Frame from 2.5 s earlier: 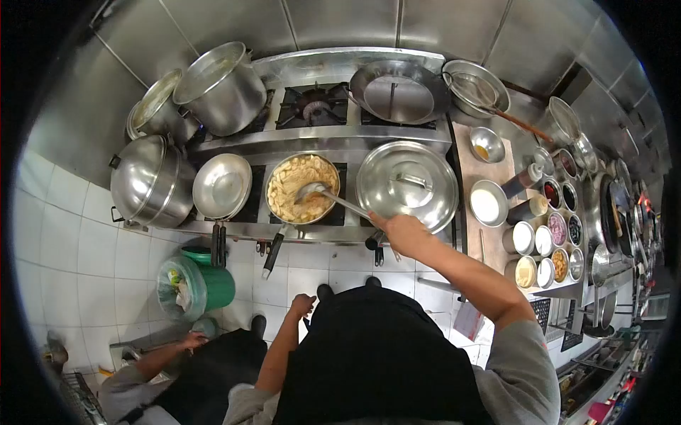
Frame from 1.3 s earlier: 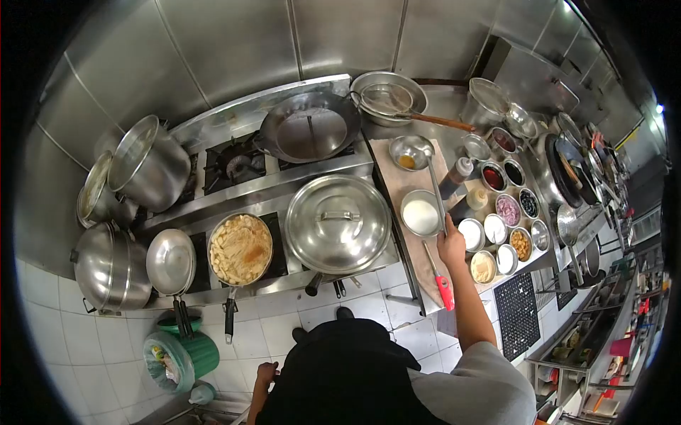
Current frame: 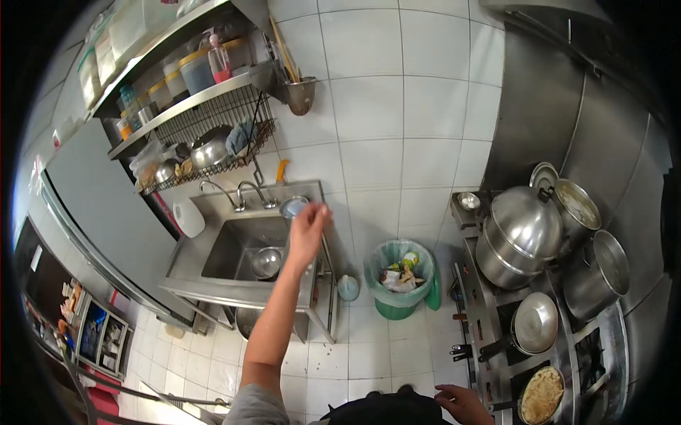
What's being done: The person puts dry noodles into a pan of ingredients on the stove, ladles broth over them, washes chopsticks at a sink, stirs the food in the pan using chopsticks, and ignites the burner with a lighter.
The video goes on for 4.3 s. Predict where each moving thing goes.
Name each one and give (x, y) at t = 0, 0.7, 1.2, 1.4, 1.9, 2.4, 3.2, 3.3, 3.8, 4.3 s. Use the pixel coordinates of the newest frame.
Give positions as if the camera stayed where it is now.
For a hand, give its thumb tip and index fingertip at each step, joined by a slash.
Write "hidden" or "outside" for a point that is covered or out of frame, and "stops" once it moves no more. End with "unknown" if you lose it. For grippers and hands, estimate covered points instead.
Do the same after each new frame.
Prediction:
long wooden chopstick: (283, 51) (286, 47) (279, 40) (281, 47) (292, 109) (312, 199) (250, 222) (246, 222) (255, 217) (255, 228)
long wooden chopstick: (287, 53) (289, 47) (281, 40) (284, 48) (296, 110) (316, 200) (253, 221) (248, 221) (257, 216) (257, 227)
left hand: (324, 208)/(328, 209) (299, 51)/(285, 48) (299, 32)/(292, 25) (287, 30)/(277, 23) (316, 25)/(309, 18) (341, 240)/(347, 231) (250, 229)/(261, 230) (248, 226)/(256, 228) (254, 221)/(258, 222) (240, 229)/(247, 229)
right hand: (439, 400)/(434, 394) (418, 283)/(416, 277) (397, 276)/(396, 276) (399, 271)/(400, 270) (413, 217)/(411, 214) (345, 223)/(339, 228) (261, 232)/(259, 236) (254, 231)/(254, 234) (266, 227)/(268, 231) (269, 236)/(272, 240)

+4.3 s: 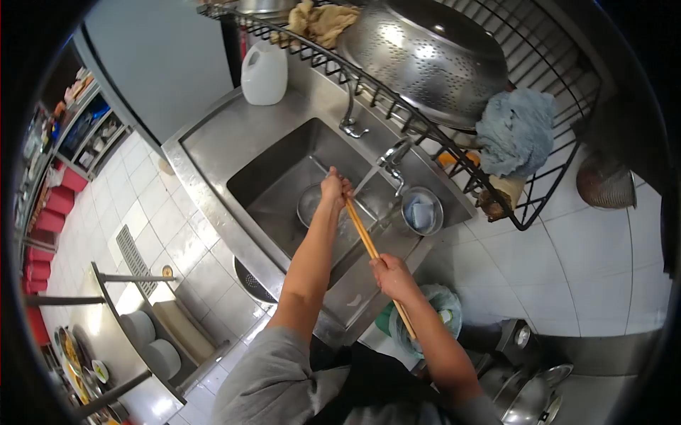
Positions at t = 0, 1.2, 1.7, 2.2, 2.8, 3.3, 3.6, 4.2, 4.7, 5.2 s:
long wooden chopstick: (372, 255) (343, 180) (378, 236) (375, 268) (388, 320) (473, 380) (402, 394) (392, 411) (416, 412) (443, 411)
long wooden chopstick: (376, 254) (345, 177) (381, 235) (378, 266) (389, 321) (475, 380) (403, 395) (394, 411) (417, 412) (442, 412)
left hand: (333, 167)/(344, 177) (344, 168)/(351, 173) (359, 180)/(367, 193) (333, 174)/(342, 185) (391, 179)/(385, 185) (419, 173)/(412, 181) (432, 297)/(435, 267) (340, 372)/(337, 351) (345, 405)/(345, 383) (421, 421)/(417, 422)
right hand: (375, 258)/(372, 262) (361, 191)/(360, 194) (387, 246)/(381, 255) (385, 277)/(380, 286) (400, 351)/(401, 346) (442, 416)/(451, 409) (376, 416)/(385, 413) (382, 420)/(384, 417) (441, 421)/(447, 416) outside

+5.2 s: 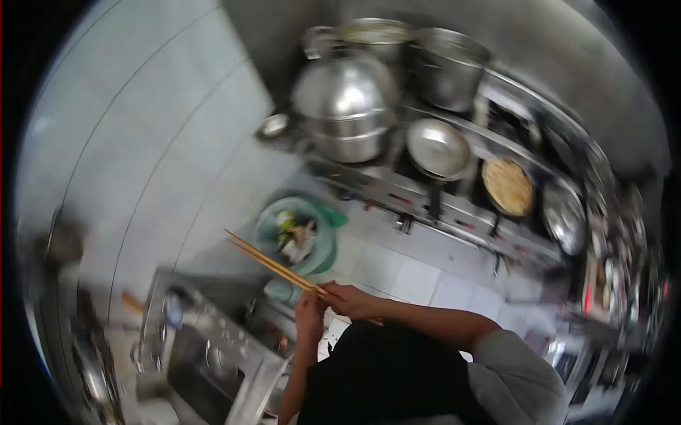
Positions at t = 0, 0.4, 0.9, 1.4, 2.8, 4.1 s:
long wooden chopstick: (285, 275) (341, 225) (492, 194) (476, 182) (490, 162) (489, 163)
long wooden chopstick: (289, 273) (475, 290) (562, 226) (547, 188) (561, 213) (550, 207)
left hand: (312, 291)/(326, 285) (329, 239)/(323, 239) (489, 196)/(487, 195) (481, 185)/(480, 187) (493, 163)/(489, 165) (490, 164)/(488, 166)
right hand: (323, 295)/(322, 298) (482, 311)/(480, 309) (565, 234)/(564, 233) (541, 183)/(541, 187) (558, 209)/(557, 211) (547, 204)/(546, 207)

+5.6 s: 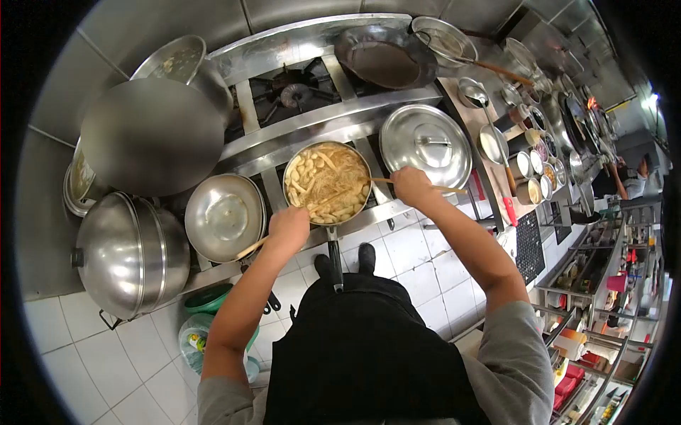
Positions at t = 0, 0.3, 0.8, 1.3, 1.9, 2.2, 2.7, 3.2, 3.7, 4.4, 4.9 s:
long wooden chopstick: (293, 218) (269, 221) (248, 226) (267, 217) (282, 240) (265, 226) (262, 240) (272, 232) (251, 234) (269, 222) (278, 206)
long wooden chopstick: (402, 183) (418, 189) (412, 156) (372, 138) (404, 165) (397, 164) (408, 171) (398, 192) (411, 182) (399, 182) (400, 196)
left hand: (298, 221)/(300, 220) (274, 220)/(274, 219) (248, 231)/(248, 230) (267, 220)/(269, 220) (284, 241)/(285, 240) (267, 230)/(268, 229) (267, 243)/(267, 242) (279, 231)/(277, 233) (258, 233)/(261, 233) (272, 225)/(271, 225) (283, 205)/(283, 206)
right hand: (398, 183)/(402, 183) (406, 186)/(406, 188) (403, 157)/(405, 156) (364, 145)/(358, 145) (399, 170)/(395, 170) (387, 167)/(387, 168) (397, 176)/(398, 175) (384, 192)/(384, 192) (404, 184)/(401, 183) (387, 187)/(389, 185) (394, 196)/(396, 196)

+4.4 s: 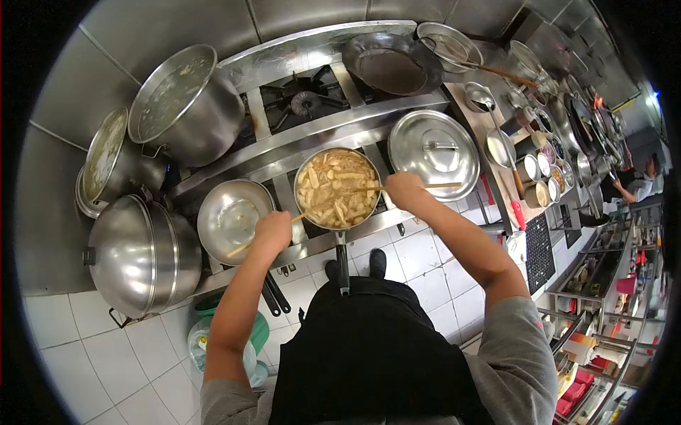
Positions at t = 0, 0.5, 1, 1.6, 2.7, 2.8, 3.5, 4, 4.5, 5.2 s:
long wooden chopstick: (280, 225) (290, 210) (259, 226) (280, 234) (278, 245) (284, 233) (290, 239) (284, 214) (293, 219) (302, 264)
long wooden chopstick: (406, 187) (408, 201) (406, 187) (413, 184) (413, 182) (401, 185) (425, 171) (420, 203) (413, 184) (399, 215)
left hand: (283, 228)/(282, 229) (293, 209)/(293, 210) (263, 225)/(264, 226) (287, 227)/(291, 227) (283, 246)/(284, 246) (288, 237)/(287, 237) (294, 237)/(293, 238) (287, 215)/(288, 215) (297, 222)/(296, 222) (305, 278)/(302, 275)
right hand: (395, 191)/(397, 190) (402, 200)/(404, 200) (396, 188)/(398, 188) (403, 186)/(403, 187) (397, 189)/(399, 187) (389, 188)/(391, 187) (409, 173)/(411, 173) (411, 206)/(412, 205) (401, 185)/(403, 185) (406, 226)/(403, 217)

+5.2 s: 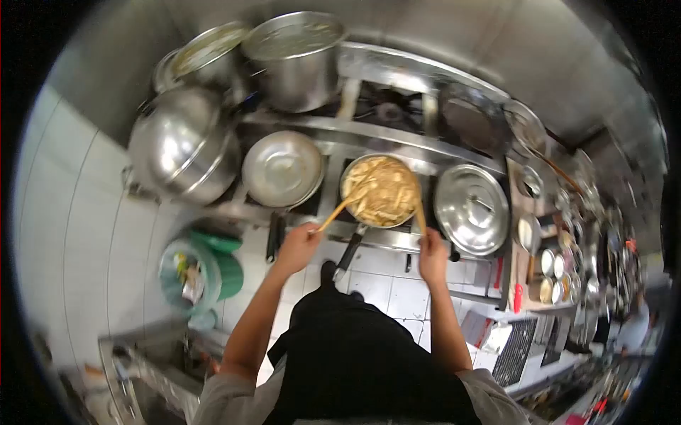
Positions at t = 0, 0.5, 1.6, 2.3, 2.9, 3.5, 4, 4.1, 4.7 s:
long wooden chopstick: (322, 226) (314, 229) (505, 338) (517, 281) stops
long wooden chopstick: (424, 232) (345, 253) (506, 340) (520, 282) stops
wide steel lid with handle: (471, 209) (471, 209) (471, 209) (471, 209) (471, 209) (471, 209) (470, 209) (469, 209) (492, 205)
left hand: (321, 234)/(319, 232) (326, 252)/(325, 248) (297, 358)/(297, 352) (328, 353)/(323, 352) (338, 345)/(332, 346) (307, 319)/(304, 322) (309, 321)/(308, 322) (315, 329)/(314, 331) (332, 342)/(330, 344)
right hand: (425, 241)/(427, 233) (346, 258)/(342, 255) (481, 372)/(490, 365) (514, 300)/(520, 289) (490, 298)/(493, 295) (477, 282)/(481, 278) (485, 207)/(483, 199) (483, 205)/(482, 197) (511, 201)/(510, 190)

